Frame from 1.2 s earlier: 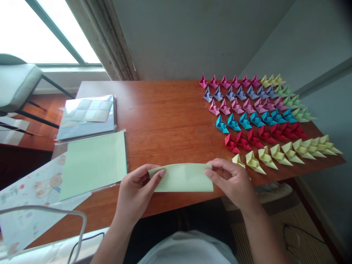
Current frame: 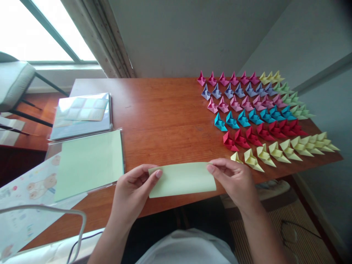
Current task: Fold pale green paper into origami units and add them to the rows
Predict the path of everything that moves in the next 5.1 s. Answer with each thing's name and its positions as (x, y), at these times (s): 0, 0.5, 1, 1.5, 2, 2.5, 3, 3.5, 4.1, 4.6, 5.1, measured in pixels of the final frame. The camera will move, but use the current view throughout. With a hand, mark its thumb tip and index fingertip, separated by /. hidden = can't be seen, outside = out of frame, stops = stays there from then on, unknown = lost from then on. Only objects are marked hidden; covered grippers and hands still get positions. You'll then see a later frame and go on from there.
pale green paper sheet: (182, 180) (184, 181) (183, 181) (183, 181) (182, 179) (180, 176) (178, 165) (177, 162) stops
left hand: (164, 172)/(160, 174) (163, 174)/(160, 180) (163, 173)/(159, 179) (162, 173)/(159, 179) (161, 172)/(158, 174) (159, 169)/(155, 172) (156, 162)/(154, 165) (157, 155)/(157, 159) (157, 155)/(161, 152) (166, 156)/(166, 158) (166, 170)/(174, 166)
right hand: (207, 166)/(206, 168) (208, 167)/(209, 167) (208, 167)/(208, 167) (207, 168)/(208, 167) (206, 166)/(206, 164) (203, 162)/(204, 162) (197, 153)/(199, 153) (196, 150)/(197, 153) (194, 150)/(194, 147) (186, 154)/(189, 152) (188, 164)/(180, 166)

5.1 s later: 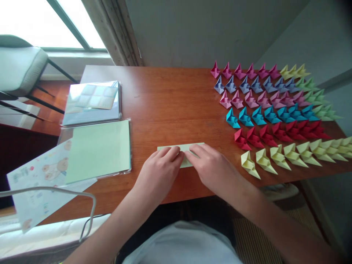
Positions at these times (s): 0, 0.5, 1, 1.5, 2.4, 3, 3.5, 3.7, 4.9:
pale green paper sheet: (183, 154) (183, 154) (181, 154) (180, 155) (181, 157) (184, 153) (193, 163) (197, 170) (196, 190)
left hand: (173, 163)/(181, 160) (190, 213)/(186, 165) (182, 210)/(192, 163) (178, 205)/(189, 165) (177, 191)/(171, 173) (181, 173)/(184, 162) (179, 177)/(184, 178) (181, 183)/(186, 184) (190, 179)/(189, 185)
right hand: (196, 159)/(187, 160) (196, 180)/(181, 163) (222, 182)/(212, 162) (205, 181)/(195, 163) (204, 172)/(195, 164) (204, 171)/(196, 170) (203, 170)/(200, 168) (202, 165)/(201, 163) (194, 174)/(194, 177)

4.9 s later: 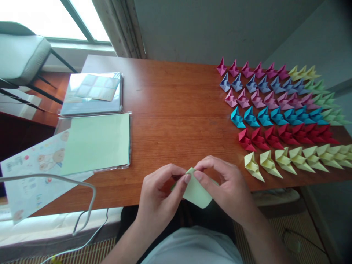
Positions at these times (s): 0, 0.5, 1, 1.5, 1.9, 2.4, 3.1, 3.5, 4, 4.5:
pale green paper sheet: (196, 189) (193, 176) (197, 153) (199, 173) (200, 172) (199, 176) (193, 179) (192, 178) (186, 171) (189, 183)
left hand: (190, 177)/(189, 184) (180, 175)/(183, 168) (192, 171)/(193, 164) (185, 168)/(190, 169) (186, 168)/(189, 171) (184, 169)/(187, 170) (178, 169)/(181, 171) (175, 168)/(178, 170) (168, 164)/(171, 165) (171, 164)/(181, 164)
right hand: (195, 172)/(195, 175) (201, 167)/(199, 171) (197, 174)/(189, 169) (210, 163)/(212, 148) (207, 160)/(206, 167) (212, 160)/(209, 164) (205, 160)/(203, 166) (200, 166)/(200, 174) (198, 172)/(199, 180) (204, 170)/(201, 179)

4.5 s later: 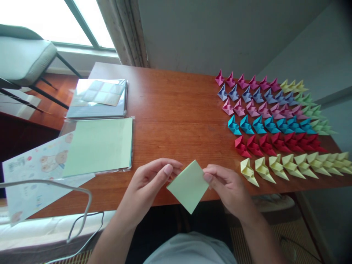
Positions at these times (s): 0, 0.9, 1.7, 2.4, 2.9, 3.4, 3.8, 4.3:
pale green paper sheet: (189, 186) (187, 207) (185, 180) (189, 167) (189, 168) (188, 169) stops
left hand: (173, 167)/(182, 168) (188, 180)/(191, 180) (181, 166)/(184, 168) (174, 168)/(182, 159) (174, 168)/(184, 156) (176, 168)/(185, 155) stops
right hand: (203, 174)/(200, 183) (202, 189)/(201, 200) (188, 194)/(187, 170) (202, 158)/(203, 161) (203, 161)/(199, 158) (202, 178)/(193, 172) (200, 181)/(192, 174) (200, 180)/(192, 175)

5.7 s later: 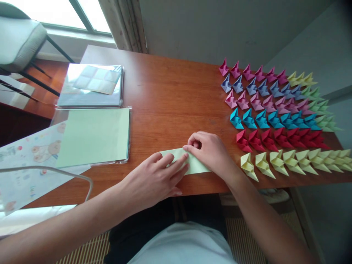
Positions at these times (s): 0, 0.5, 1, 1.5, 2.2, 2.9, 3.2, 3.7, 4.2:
pale green paper sheet: (187, 161) (188, 162) (188, 161) (189, 168) (191, 170) (188, 159) (187, 160) stops
left hand: (180, 191)/(186, 166) (180, 188)/(188, 167) (182, 189)/(188, 167) (187, 170)/(187, 163) (180, 169)/(183, 172) (173, 162)/(180, 151) stops
right hand: (186, 147)/(190, 149) (200, 158)/(212, 161) (209, 161)/(211, 165) (204, 177)/(202, 183) (212, 158)/(216, 139) (204, 152)/(204, 152) (205, 152)/(204, 154) (204, 159)/(196, 150) (197, 171)/(186, 166)

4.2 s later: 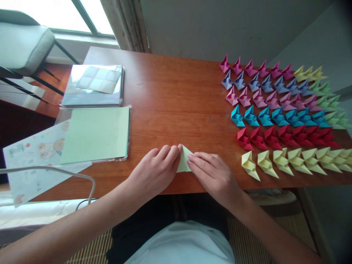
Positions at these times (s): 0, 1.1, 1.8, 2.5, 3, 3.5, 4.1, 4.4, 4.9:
left hand: (172, 160)/(181, 147) (172, 160)/(181, 147) (175, 166)/(185, 155) (175, 166)/(185, 155) (176, 166)/(186, 157) stops
right hand: (196, 169)/(185, 164) (196, 171)/(186, 165) (195, 170)/(186, 164) (195, 170)/(187, 164) (196, 170)/(186, 164) (192, 145)/(191, 147) (186, 145)/(198, 149) (200, 157)/(209, 156) (215, 166)/(214, 165)

